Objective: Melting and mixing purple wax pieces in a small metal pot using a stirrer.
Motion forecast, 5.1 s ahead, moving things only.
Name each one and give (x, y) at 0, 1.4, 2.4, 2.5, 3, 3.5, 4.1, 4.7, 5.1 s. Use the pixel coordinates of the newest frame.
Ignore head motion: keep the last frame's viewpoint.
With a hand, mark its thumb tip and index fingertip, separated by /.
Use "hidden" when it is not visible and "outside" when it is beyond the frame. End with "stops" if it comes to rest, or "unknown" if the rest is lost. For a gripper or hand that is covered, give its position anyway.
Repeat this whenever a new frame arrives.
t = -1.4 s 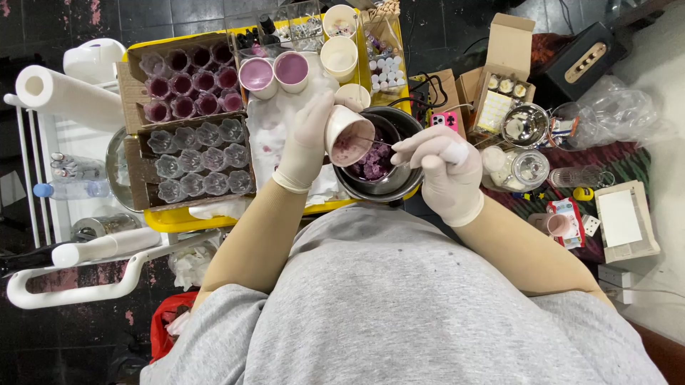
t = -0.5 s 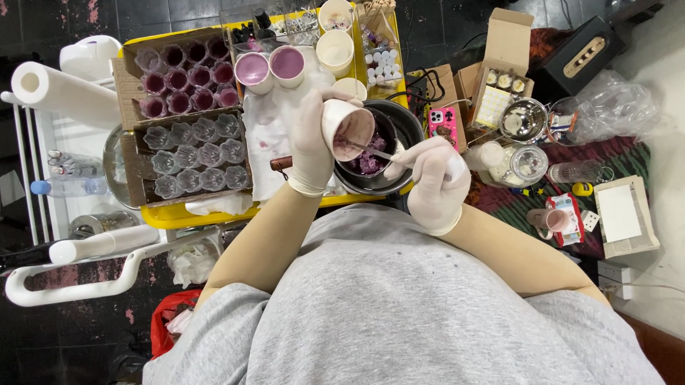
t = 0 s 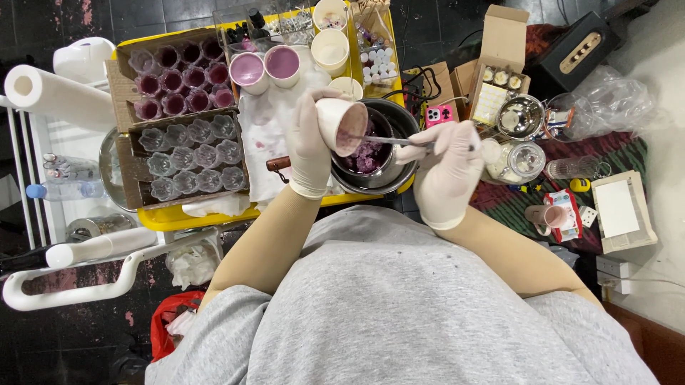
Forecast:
thin metal stirrer: (394, 141) (418, 148) (378, 155) (377, 155) (388, 142) (386, 140) (394, 133) (386, 144) (390, 144)
left hand: (307, 97)/(337, 96) (312, 90)/(338, 89) (317, 85)/(350, 93) (320, 87)/(350, 94) (324, 85)/(355, 97) (333, 88)/(357, 104) (329, 93)/(349, 96) (331, 101)/(352, 102) (329, 100)/(350, 100)
right hand: (470, 129)/(441, 147) (477, 132)/(453, 135) (391, 212)/(400, 187) (393, 215)/(403, 188) (403, 201)/(410, 174) (430, 146)/(418, 153) (464, 162)/(439, 153) (441, 152)/(423, 156) (441, 167)/(430, 166)

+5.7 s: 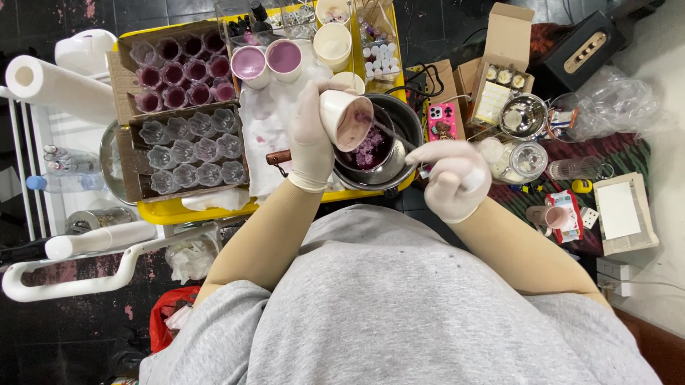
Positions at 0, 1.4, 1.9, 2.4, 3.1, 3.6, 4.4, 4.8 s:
white paper cup with pink wax residue: (347, 120) (352, 125) (353, 126) (357, 128) (360, 131) (358, 131) stops
thin metal stirrer: (396, 137) (387, 156) (391, 161) (391, 159) (391, 151) (391, 152) (404, 141) (393, 158)
left hand: (334, 98)/(341, 88) (326, 91)/(349, 102) (326, 88)/(351, 101) (331, 89)/(353, 101) stops
right hand: (446, 170)/(435, 172) (422, 192)/(422, 187) (428, 188)/(429, 191) (425, 209)/(424, 193) (415, 196)/(419, 182) (435, 190)/(427, 185) (456, 197)/(439, 186) (423, 225)/(424, 198)

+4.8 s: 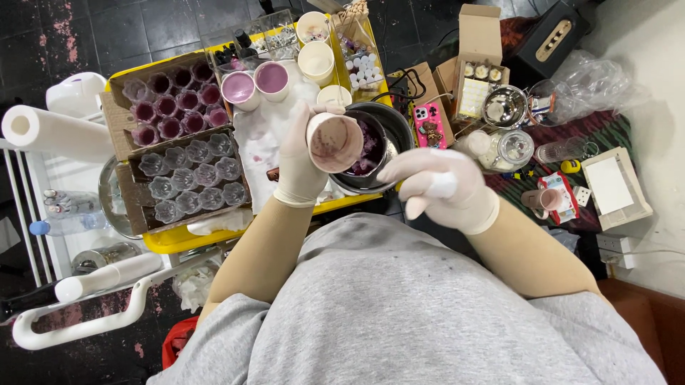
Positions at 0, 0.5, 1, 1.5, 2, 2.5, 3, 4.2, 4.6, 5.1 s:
white paper cup with pink wax residue: (335, 142) (339, 148) (337, 147) (332, 147) (329, 137) (319, 142) (310, 142) (329, 153) (340, 145) (342, 132)
thin metal stirrer: (370, 161) (375, 143) (362, 169) (364, 165) (347, 143) (348, 139) (331, 170) (359, 176) (383, 145) (383, 150)
left hand: (302, 105)/(333, 111) (314, 106)/(342, 119) (312, 105)/(340, 119) (314, 105)/(343, 120) (349, 128)/(343, 112) (298, 101)/(326, 115) (298, 106)/(321, 118) (313, 109)/(339, 126) (326, 105)/(346, 116) (321, 94)/(347, 102)
right hand: (407, 222)/(405, 196) (417, 196)/(413, 180) (391, 225)/(398, 197) (401, 216)/(405, 190) (378, 168)/(379, 167) (367, 194)/(376, 171) (347, 218)/(361, 193) (395, 211)/(395, 197) (426, 178)/(421, 177) (435, 151)/(418, 164)

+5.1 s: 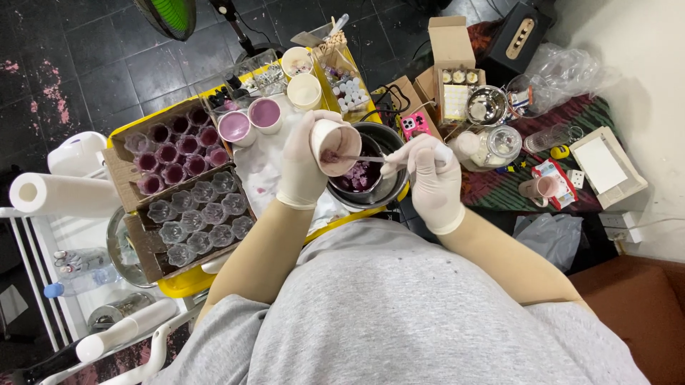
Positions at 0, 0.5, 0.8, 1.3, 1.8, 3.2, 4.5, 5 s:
white paper cup with pink wax residue: (335, 148) (308, 136) (310, 138) (312, 138) (295, 138) (283, 166) stops
thin metal stirrer: (377, 159) (409, 138) (412, 156) (420, 155) (416, 149) (401, 145) (394, 131) (394, 131)
left hand: (311, 115)/(336, 119) (272, 117)/(299, 110) (273, 121)/(301, 114) (284, 121)/(309, 116) (246, 117)/(299, 115) (267, 182)/(263, 147) (393, 143)/(391, 134) (393, 145)/(387, 141)
right hand: (426, 153)/(412, 168) (468, 129)/(456, 135) (451, 145)/(445, 141) (461, 140)/(455, 135) (464, 133)/(448, 140) (413, 132)/(418, 132) (389, 115)/(392, 118) (393, 114)/(398, 116)

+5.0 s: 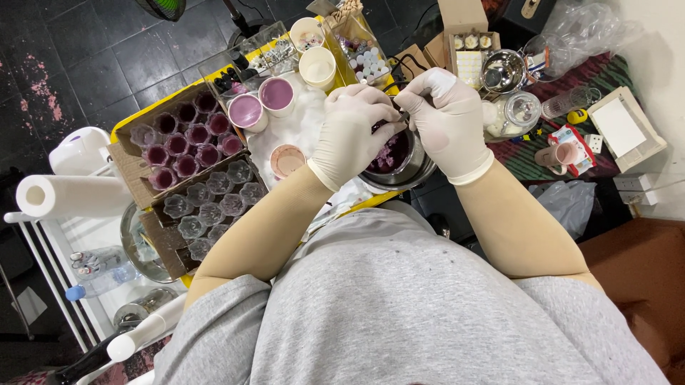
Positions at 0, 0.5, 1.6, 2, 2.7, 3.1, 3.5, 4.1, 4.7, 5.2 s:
thin metal stirrer: (401, 114) (405, 117) (409, 121) (412, 125) (418, 135) (428, 136) (437, 143) (433, 136) stops
left hand: (400, 130)/(394, 126) (398, 133)/(392, 131) (389, 143)/(385, 143) (387, 145)/(383, 143) (389, 148)/(384, 144) (386, 150)/(384, 145) (383, 144)/(372, 114) (358, 149)/(346, 81) (348, 153)/(336, 77) (342, 145)/(340, 67)
right hand: (399, 97)/(405, 98) (401, 96)/(407, 97) (420, 98)/(431, 103) (424, 112)/(434, 111) (433, 144)/(445, 136) (449, 150)/(459, 140) (474, 139)/(473, 135) (491, 128)/(476, 132) (496, 130)/(481, 129) (496, 130)/(481, 129)

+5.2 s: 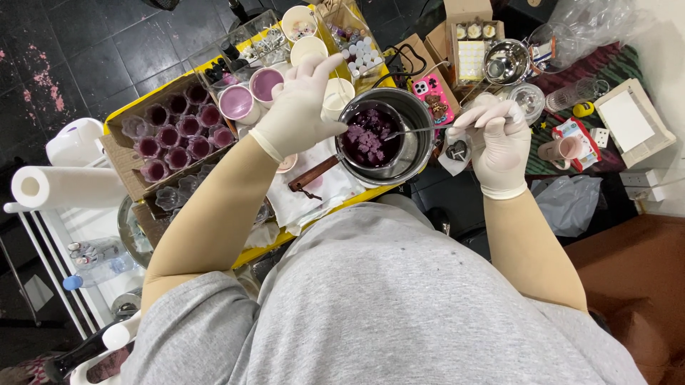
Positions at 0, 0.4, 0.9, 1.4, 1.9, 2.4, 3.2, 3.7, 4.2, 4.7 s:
left hand: (341, 138)/(339, 58) (354, 136)/(328, 56) (338, 140)/(321, 62) (332, 105)/(336, 57) (333, 109)/(350, 123) (332, 123)/(346, 127) (329, 103)/(339, 123) (330, 116)/(340, 132) (328, 135)/(332, 130) (329, 116)/(343, 111)

